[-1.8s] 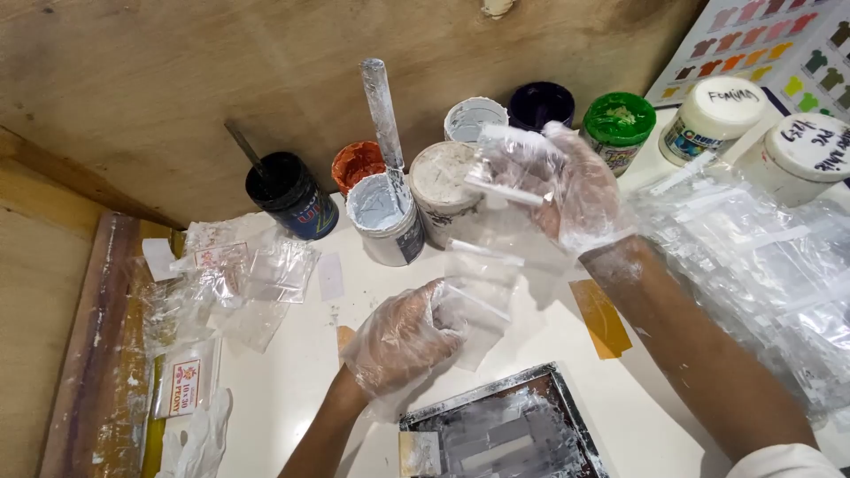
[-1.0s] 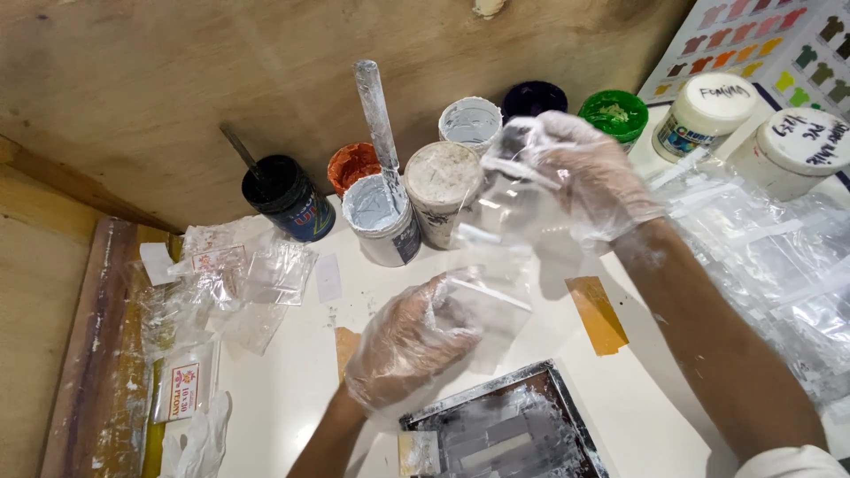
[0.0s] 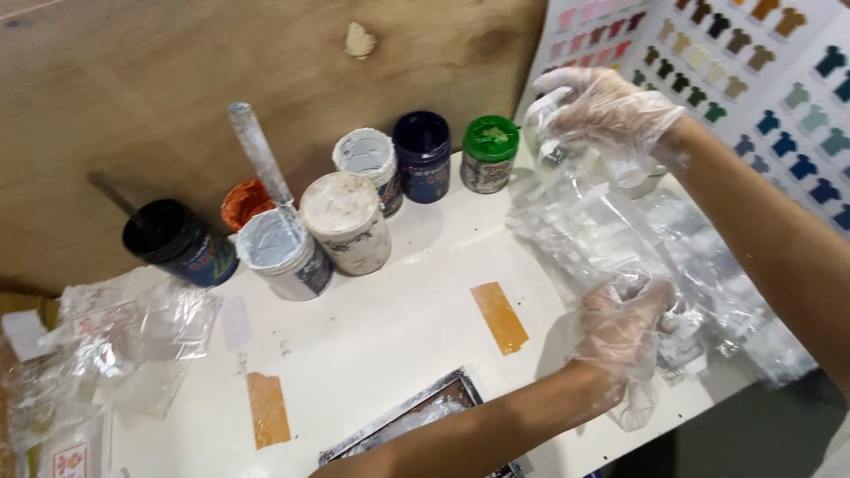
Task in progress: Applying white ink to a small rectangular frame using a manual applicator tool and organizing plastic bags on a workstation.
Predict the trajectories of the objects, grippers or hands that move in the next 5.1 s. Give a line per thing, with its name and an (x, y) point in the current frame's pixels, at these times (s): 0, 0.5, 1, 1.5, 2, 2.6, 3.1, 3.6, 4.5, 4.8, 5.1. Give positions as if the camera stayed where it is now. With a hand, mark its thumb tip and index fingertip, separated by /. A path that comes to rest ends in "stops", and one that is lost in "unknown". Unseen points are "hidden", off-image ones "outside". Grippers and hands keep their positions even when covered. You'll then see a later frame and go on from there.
clear plastic bag strip with white printed bars: (594, 226) (623, 233) (636, 261) (627, 252) hidden hidden hidden hidden hidden hidden hidden
unprinted clear plastic bag strip: hidden hidden hidden hidden hidden hidden hidden hidden (112, 376) (126, 364) (121, 356)
left hand: (674, 284)/(654, 295) (693, 271)/(665, 277) (752, 300)/(740, 327) (702, 298)/(634, 309) (486, 183)/(496, 163) (285, 279)/(260, 276) (76, 393)/(128, 381) (146, 359)/(154, 358) (59, 416)/(115, 410) (17, 433)/(108, 418) (63, 404)/(115, 408)
right hand: (548, 130)/(532, 93) (577, 157)/(549, 123) (557, 137)/(552, 162) (580, 157)/(577, 152) (554, 75)/(547, 82) (277, 261)/(274, 268) (177, 340)/(174, 353) (140, 354)/(149, 368) (179, 413)/(102, 373) (191, 338)/(195, 324) (168, 314)/(184, 320)

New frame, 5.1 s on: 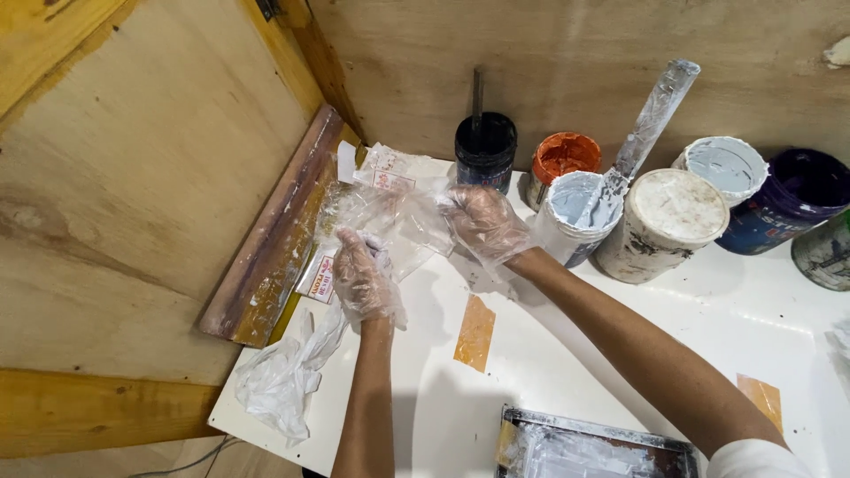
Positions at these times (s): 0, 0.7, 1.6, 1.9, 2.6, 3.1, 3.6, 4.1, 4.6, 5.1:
unprinted clear plastic bag strip: (405, 219) (436, 213) (424, 183) (430, 168) (469, 209) (487, 244) (562, 236) (483, 225) (469, 200) (465, 177)
left hand: (366, 231)/(381, 254) (449, 239)/(396, 207) (415, 194)/(381, 173) (409, 168)/(344, 191) (481, 165)/(433, 121) (400, 160)/(391, 154) (352, 167)/(347, 161) (413, 168)/(395, 128) (438, 250)/(430, 192) (401, 230)/(397, 222)
right hand: (445, 207)/(453, 220) (448, 175)/(455, 180) (431, 154)/(420, 129) (443, 117)/(454, 87) (461, 141)/(483, 148) (606, 207)/(579, 183) (815, 211)/(827, 203) (523, 179)/(528, 176) (484, 135)/(483, 125) (528, 78)/(529, 89)

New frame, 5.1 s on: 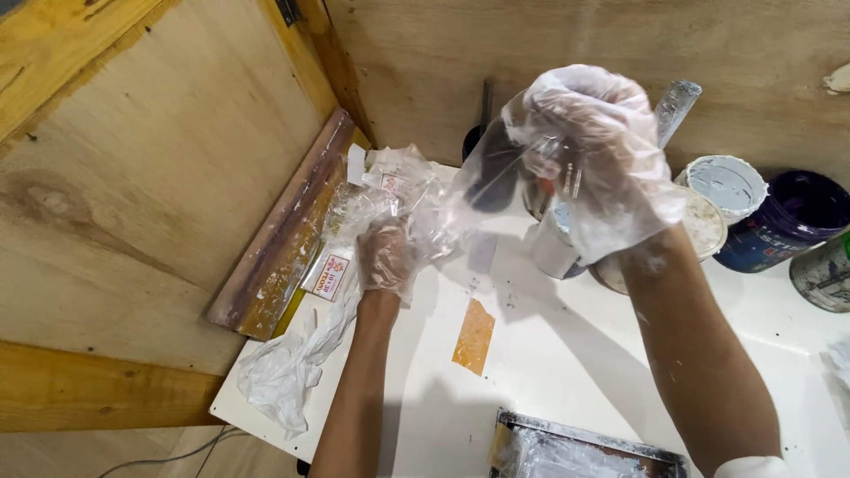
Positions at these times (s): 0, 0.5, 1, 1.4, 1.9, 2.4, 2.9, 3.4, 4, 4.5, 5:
unprinted clear plastic bag strip: (471, 186) (505, 234) (655, 341) (619, 349) (646, 375) (676, 384) (731, 399) (732, 403) (711, 398) (721, 412) (721, 412)
left hand: (406, 234)/(403, 226) (515, 265)/(468, 188) (481, 258)/(489, 233) (524, 283)/(515, 272) (502, 324)/(502, 301) (500, 331)/(508, 314) (530, 353)/(524, 326) (525, 344)/(512, 314) (522, 350)/(507, 302) (512, 342)/(503, 300) (645, 236)/(634, 281)
right hand: (535, 96)/(536, 107) (506, 174)/(509, 166) (561, 314)/(548, 198) (618, 342)/(622, 343) (659, 354)/(679, 355) (706, 385)/(711, 360) (717, 357)/(717, 356) (728, 353)/(719, 361) (724, 379)/(713, 361) (737, 358)/(719, 333) outside/(827, 215)

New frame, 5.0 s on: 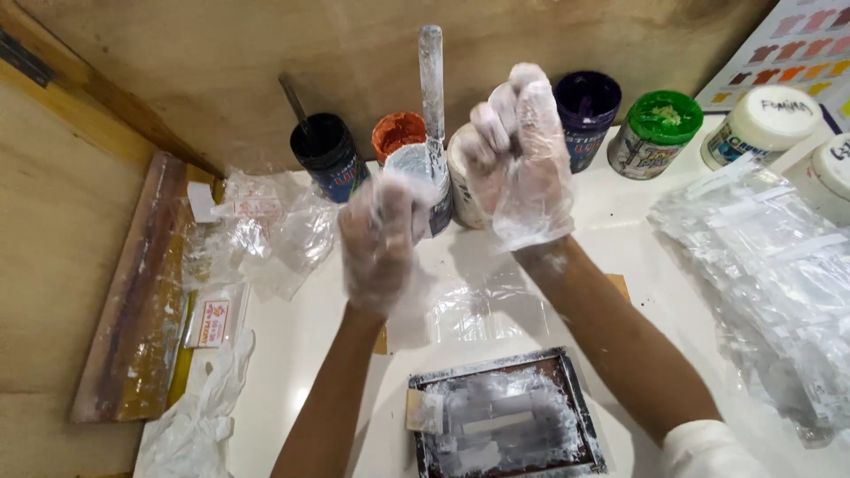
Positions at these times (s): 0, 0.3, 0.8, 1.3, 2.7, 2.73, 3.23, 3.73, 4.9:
small rectangular screen printing frame: (503, 416) (503, 416) (503, 416) (503, 416) (477, 337) (479, 332) (473, 226) (447, 227) (333, 264)
small yellow squeegee: (425, 410) (425, 410) (425, 410) (425, 410) (423, 255) (430, 245) (481, 129) (470, 131) (531, 75)
left hand: (390, 180)/(416, 222) (426, 112)/(452, 125) (494, 194)/(497, 177) (445, 198)/(460, 217) (238, 183)/(295, 200) (246, 184)/(302, 201) (414, 165)/(360, 195) (387, 166)/(372, 178) (262, 213)/(263, 190)
right hand: (545, 86)/(524, 111) (586, 55)/(529, 19) (530, 50)/(513, 17) (496, 95)/(466, 158) (458, 264)/(480, 270) (466, 261)/(486, 262) (501, 170)/(530, 173) (523, 93)/(525, 102) (557, 68)/(544, 71)

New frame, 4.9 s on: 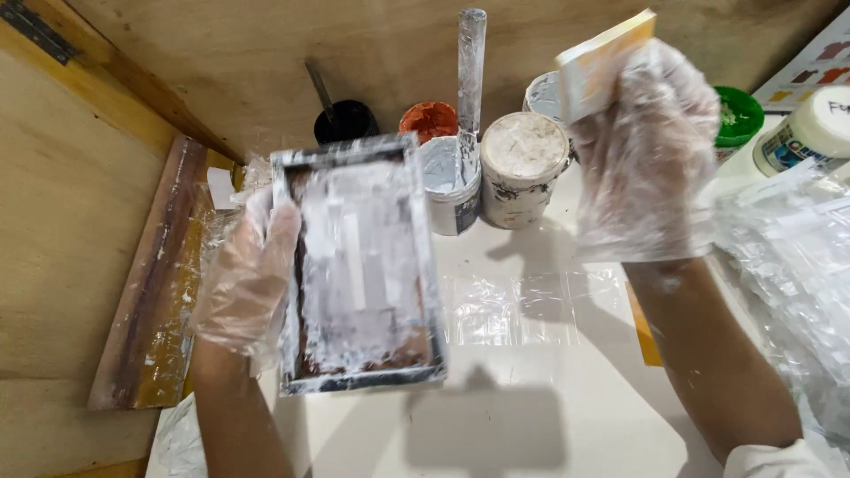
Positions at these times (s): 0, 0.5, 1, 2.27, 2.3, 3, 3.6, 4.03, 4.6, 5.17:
small rectangular screen printing frame: (359, 263) (432, 309) (431, 312) (425, 313) (424, 313) (418, 316) (423, 318) stops
small yellow squeegee: (604, 64) (446, 232) (462, 234) (452, 232) (450, 231) (433, 234) (419, 250) (409, 265) (412, 273) (412, 283)
left hand: (287, 207)/(288, 181) (387, 275)/(410, 275) (388, 269)/(362, 269) (369, 269)/(356, 264) (366, 264)/(350, 266) (363, 266)/(343, 270) (395, 267)/(370, 275) (357, 233)/(354, 239) (392, 252)/(378, 257) (396, 267)/(384, 263)
right hand: (634, 57)/(616, 60) (458, 214)/(443, 221) (468, 221)/(464, 215) (460, 213)/(460, 206) (464, 216)/(465, 207) (444, 222)/(444, 213) (429, 236)/(428, 241) (415, 261)/(419, 260) (417, 285)/(417, 294) (417, 287)/(414, 293)

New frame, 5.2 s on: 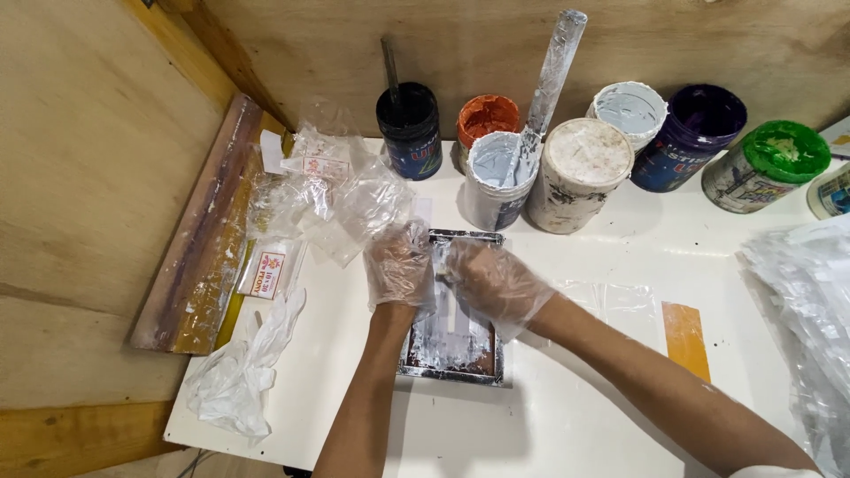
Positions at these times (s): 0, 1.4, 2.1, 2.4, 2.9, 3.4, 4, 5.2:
small rectangular screen printing frame: (453, 308) (453, 307) (455, 303) (456, 303) (454, 304) (378, 282) (377, 277) (499, 316)
small yellow squeegee: (450, 270) (451, 269) (489, 260) (534, 228) (528, 233) (522, 236) (495, 265) (542, 244)
left hand: (430, 253)/(419, 247) (430, 244)/(415, 238) (427, 232)/(420, 222) (428, 229)/(415, 237) (418, 269)/(401, 277) (329, 247)/(314, 261) (332, 249)/(307, 262) (457, 274)/(441, 289)
right hand: (453, 274)/(449, 280) (463, 268)/(453, 254) (507, 302)/(495, 250) (534, 218)/(534, 223) (530, 221)/(533, 228) (525, 221)/(527, 228) (499, 253)/(486, 248) (552, 231)/(543, 233)

